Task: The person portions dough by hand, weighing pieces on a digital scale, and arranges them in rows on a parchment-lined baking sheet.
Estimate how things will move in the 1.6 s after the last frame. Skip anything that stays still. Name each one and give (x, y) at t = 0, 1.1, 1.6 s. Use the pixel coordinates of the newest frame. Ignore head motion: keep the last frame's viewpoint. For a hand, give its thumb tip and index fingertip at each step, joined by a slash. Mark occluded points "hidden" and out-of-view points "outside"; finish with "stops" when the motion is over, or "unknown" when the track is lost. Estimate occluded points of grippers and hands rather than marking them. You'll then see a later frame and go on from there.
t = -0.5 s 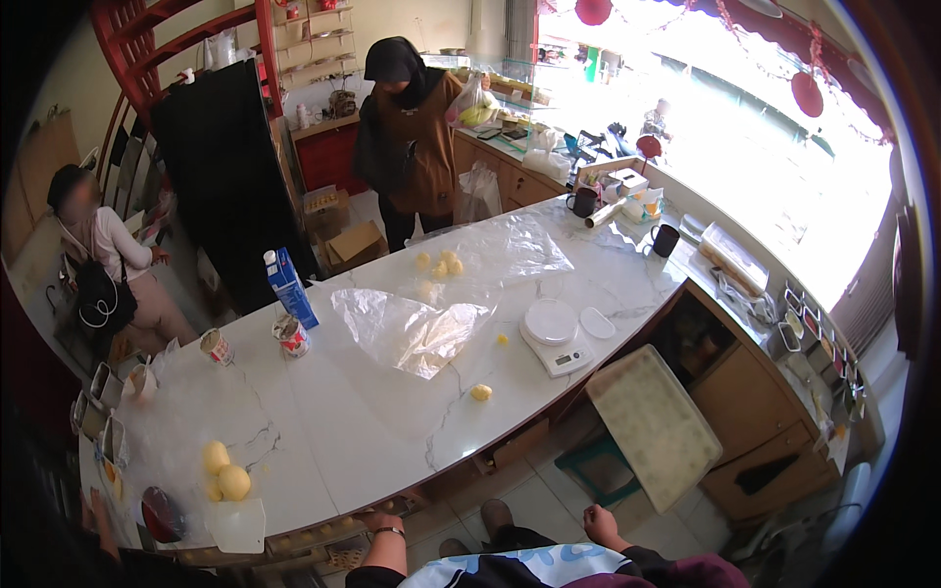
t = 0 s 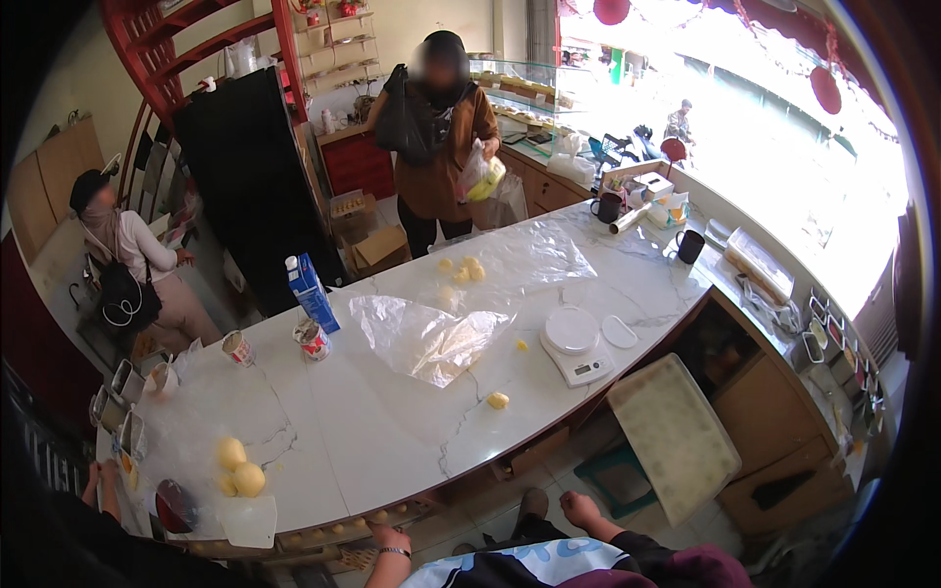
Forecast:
small yellow dough piece: (498, 400) (448, 430) (466, 399)
left hand: (363, 516)/(378, 515) (475, 423)/(469, 403) (504, 398)/(494, 382)
right hand: (561, 502)/(561, 501) (593, 346)/(603, 329) (594, 343)/(594, 326)

